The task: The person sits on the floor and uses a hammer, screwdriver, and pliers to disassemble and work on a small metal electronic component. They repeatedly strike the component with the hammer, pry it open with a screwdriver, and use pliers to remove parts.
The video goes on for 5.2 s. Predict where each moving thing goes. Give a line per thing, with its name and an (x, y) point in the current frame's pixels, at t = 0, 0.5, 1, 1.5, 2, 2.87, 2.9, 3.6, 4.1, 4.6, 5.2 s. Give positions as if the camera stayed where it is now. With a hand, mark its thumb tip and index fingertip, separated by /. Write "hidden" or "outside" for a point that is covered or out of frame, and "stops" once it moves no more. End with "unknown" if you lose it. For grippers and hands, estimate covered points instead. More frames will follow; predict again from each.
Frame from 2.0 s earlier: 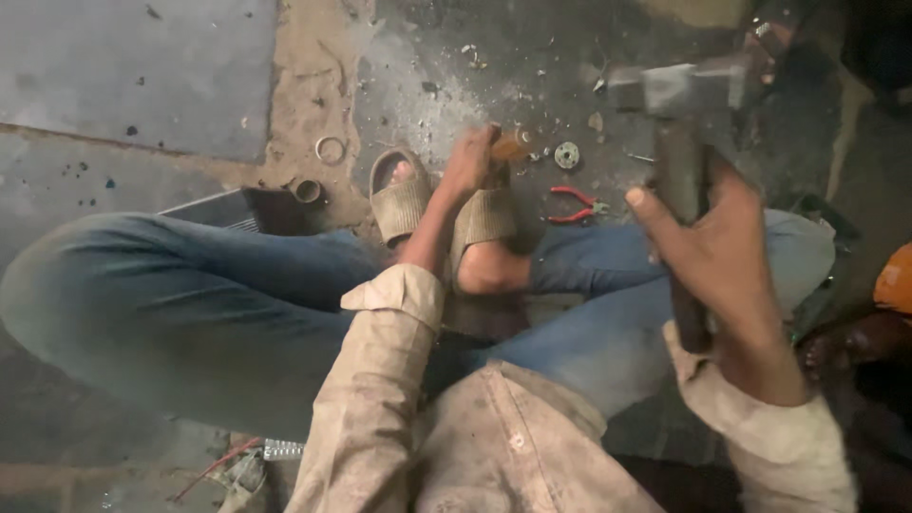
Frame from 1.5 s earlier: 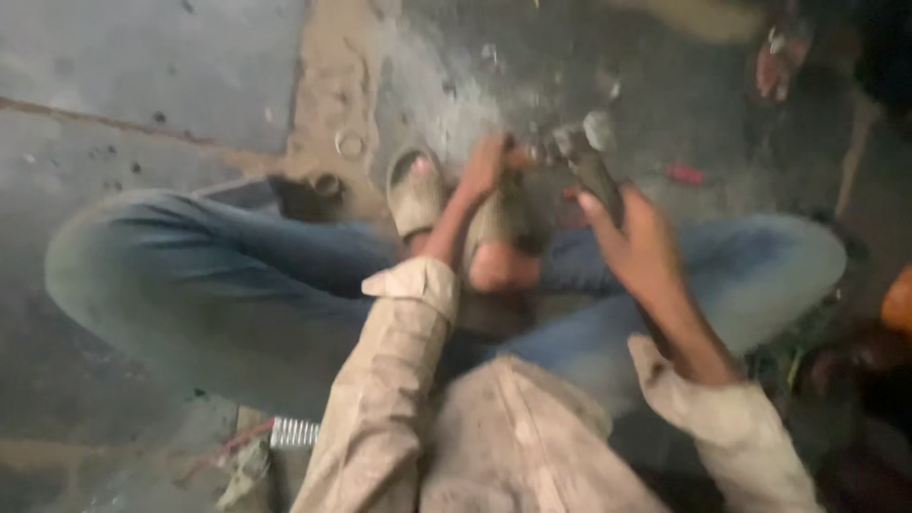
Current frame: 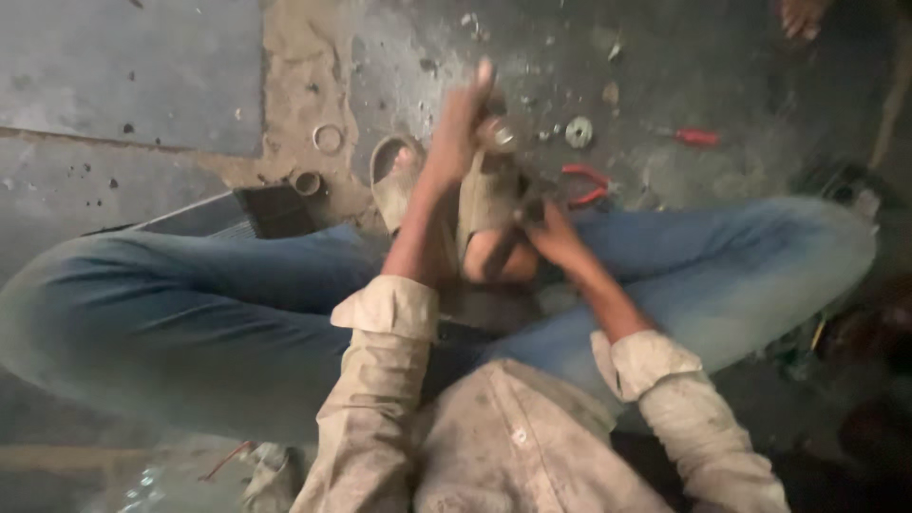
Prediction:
hammer with dark wooden handle: (516, 228) (519, 235) (553, 216) (811, 75) (806, 188) (594, 218) (590, 220) (556, 233) (564, 235) (571, 248) (535, 242)
large amber-handled screwdriver: (487, 134) (467, 98) (516, 109) (525, 128) (520, 126) (485, 135) (484, 134) (501, 135) (434, 98) (434, 93) (443, 100)
left hand: (492, 87)/(486, 56) (453, 55)/(484, 52) (510, 86)/(524, 93) (517, 109)/(518, 135) (518, 134)/(516, 113) (481, 97)/(493, 99) (477, 93)/(490, 104) (507, 116)/(522, 136) (416, 59)/(443, 81) (397, 34)/(436, 67) (497, 111)/(459, 76)
right hand: (507, 207)/(517, 185) (502, 207)/(534, 172) (523, 204)/(522, 208) (664, 159)/(688, 151) (717, 192)/(741, 174) (567, 218)/(568, 223) (564, 219)/(563, 228) (534, 242)/(533, 254) (529, 232)/(530, 249) (532, 227)/(531, 241) (454, 179)/(453, 134)

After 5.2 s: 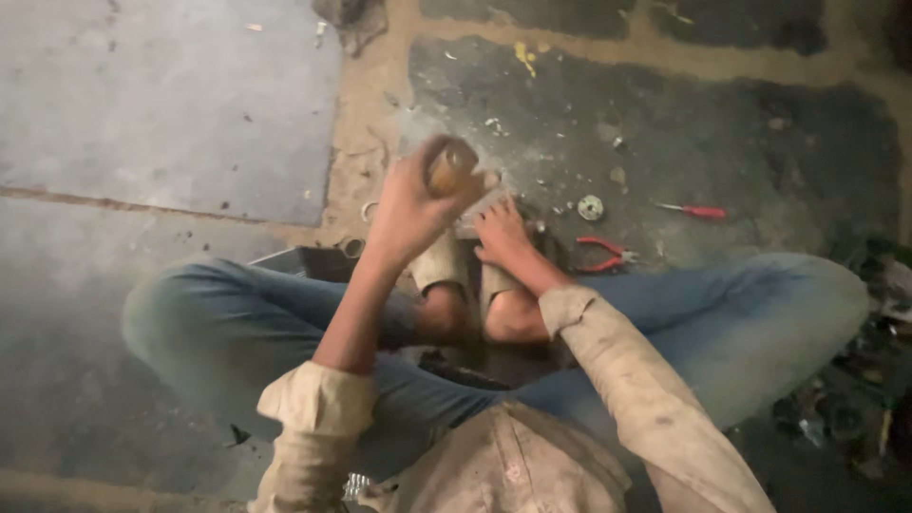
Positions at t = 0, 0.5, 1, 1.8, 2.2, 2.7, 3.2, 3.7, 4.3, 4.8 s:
hammer with dark wooden handle: (544, 254) (544, 254) (544, 254) (544, 254) (544, 254) (508, 270) (518, 270) (499, 279) (499, 273) (621, 219)
large amber-handled screwdriver: (452, 177) (418, 195) (434, 196) (436, 194) (409, 184) (465, 193) (477, 203) (489, 202) (493, 206) (479, 198)
left hand: (490, 182)/(465, 160) (454, 187)/(431, 183) (459, 192)/(436, 176) (464, 181)/(438, 171) (434, 154)/(426, 164) (496, 183)/(481, 186) (509, 208)/(487, 204) (511, 200)/(503, 201) (525, 205)/(515, 184) (508, 196)/(505, 186)
right hand: (477, 249)/(476, 212) (485, 220)/(456, 204) (477, 242)/(471, 203) (475, 250)/(481, 210) (472, 246)/(481, 216) (537, 215)/(545, 213) (533, 258)/(523, 236) (537, 253)/(559, 238) (570, 220)/(580, 239) (643, 189)/(663, 172)

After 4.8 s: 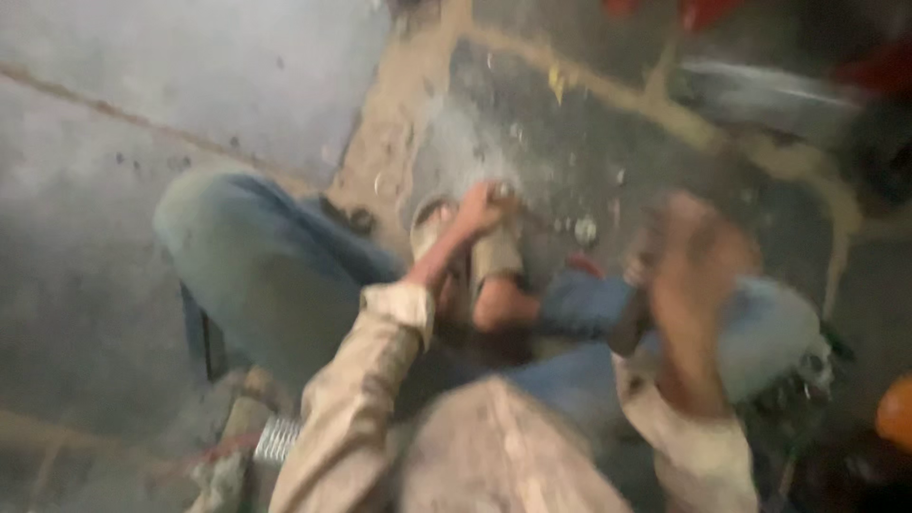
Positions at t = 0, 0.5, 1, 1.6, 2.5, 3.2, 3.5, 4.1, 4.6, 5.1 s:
hammer with dark wooden handle: (698, 200) (594, 240) (571, 272) (558, 267) (594, 212) (621, 266) (725, 214) (567, 267) (571, 285) (553, 296)
large amber-handled screwdriver: (496, 197) (486, 199) (481, 189) (487, 198) (496, 198) (506, 200) (505, 200) (476, 185) (429, 180) (479, 180)
left hand: (524, 201)/(522, 192) (513, 194)/(503, 197) (505, 187)/(494, 200) (512, 195)/(500, 205) (518, 196)/(507, 195) (529, 205)/(522, 190) (528, 203)/(516, 177) (500, 177)/(488, 188) (444, 153)/(440, 163) (501, 170)/(489, 177)
right hand: (661, 212)/(675, 204) (576, 233)/(573, 264) (551, 261)/(548, 284) (537, 265)/(538, 287) (573, 229)/(603, 249) (564, 251)/(586, 260) (637, 235)/(663, 210) (560, 260)/(559, 282) (562, 276)/(553, 305) (546, 288)/(537, 312)

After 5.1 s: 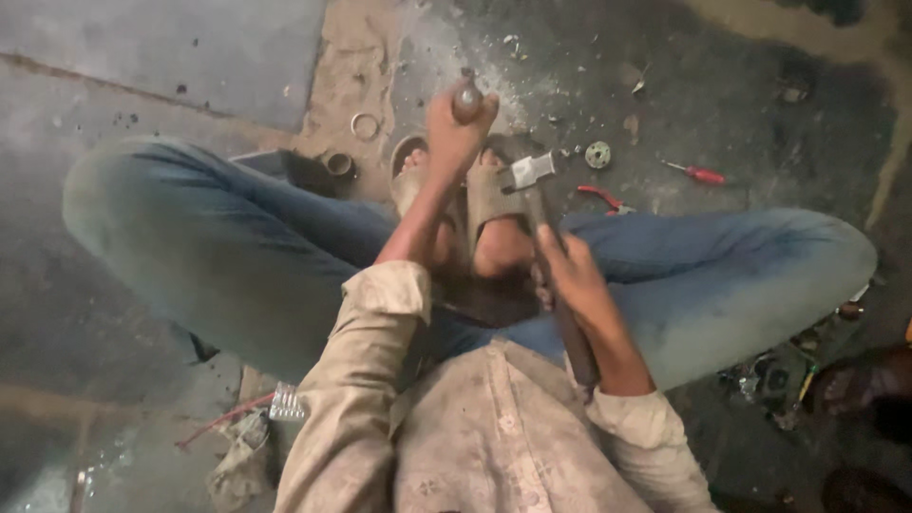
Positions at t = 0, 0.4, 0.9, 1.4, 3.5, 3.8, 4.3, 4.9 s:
hammer with dark wooden handle: (549, 256) (550, 254) (550, 252) (550, 253) (778, 189) (600, 154) (693, 127) (794, 190)
large amber-handled screwdriver: (465, 108) (454, 111) (453, 118) (455, 119) (497, 131) (490, 127) (494, 125) (499, 129)
left hand: (490, 93)/(476, 103) (482, 96)/(468, 108) (481, 102)/(468, 117) (481, 104)/(469, 119) (519, 126)/(507, 109) (514, 116)/(496, 104) (516, 118)/(500, 108) (520, 126)/(504, 112)
right hand: (546, 231)/(538, 256) (548, 229)/(540, 255) (546, 227)/(540, 256) (543, 228)/(539, 256) (627, 202)/(660, 190) (592, 164)/(617, 182) (632, 164)/(663, 179) (612, 197)/(654, 192)

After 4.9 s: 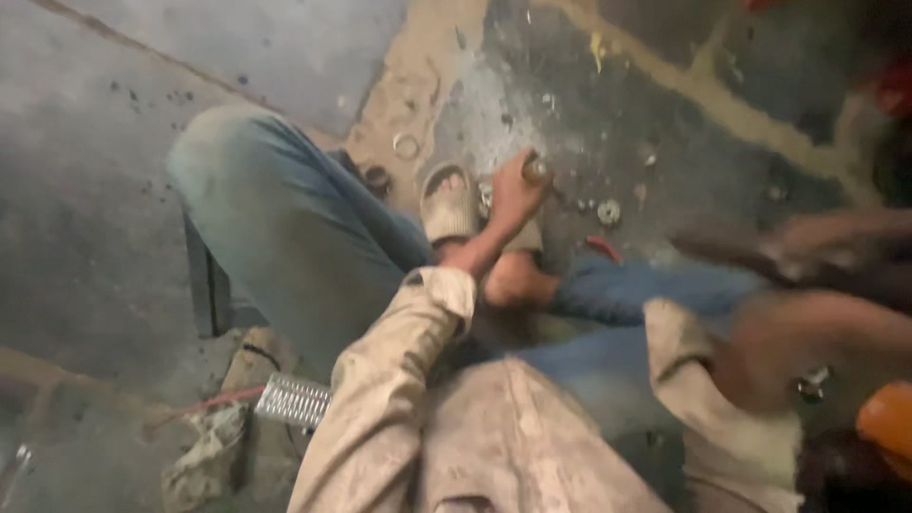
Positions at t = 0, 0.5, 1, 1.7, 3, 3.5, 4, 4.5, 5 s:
hammer with dark wooden handle: (798, 259) (610, 250) (586, 284) (568, 292) (558, 288) (570, 289) (578, 293) stops
large amber-handled screwdriver: (532, 172) (512, 138) (433, 118) (454, 133) (471, 148) (503, 161) (483, 144) (496, 154) (506, 159)
left hand: (551, 173)/(538, 159) (537, 127)/(531, 128) (447, 72)/(446, 89) (476, 103)/(467, 114) (494, 133)/(485, 150) (534, 162)/(520, 170) (510, 125)/(491, 129) (522, 147)/(507, 165) (532, 157)/(514, 172)
right hand: (642, 242)/(675, 246) (611, 228)/(593, 257) (587, 259)/(574, 284) (573, 265)/(557, 291) (566, 260)/(544, 284) (581, 259)/(556, 283) (598, 261)/(564, 284) stops

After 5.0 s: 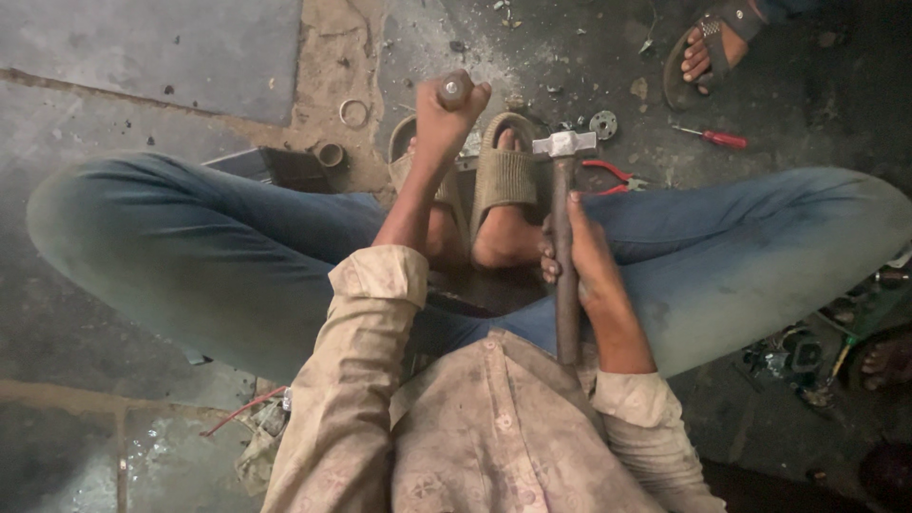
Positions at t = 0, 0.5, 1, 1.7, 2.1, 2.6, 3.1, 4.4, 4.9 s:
hammer with dark wooden handle: (564, 237) (563, 234) (559, 233) (557, 233) (555, 235) (552, 234) (616, 201) (741, 153) (615, 138)
large amber-handled screwdriver: (455, 97) (463, 102) (467, 104) (471, 103) (473, 106) (475, 107) (477, 110) (493, 112) (471, 97)
left hand: (484, 86)/(469, 109) (494, 95)/(479, 116) (497, 96)/(480, 116) (501, 98)/(484, 118) (502, 100)/(486, 120) (504, 103)/(487, 121) (506, 106)/(489, 124) (513, 110)/(507, 113) (499, 89)/(490, 99)
right hand: (578, 194)/(549, 227) (575, 196)/(548, 228) (563, 199)/(545, 228) (559, 199)/(544, 228) (557, 200)/(542, 229) (554, 202)/(539, 230) (622, 170)/(597, 192) (654, 169)/(643, 185) (591, 145)/(589, 171)

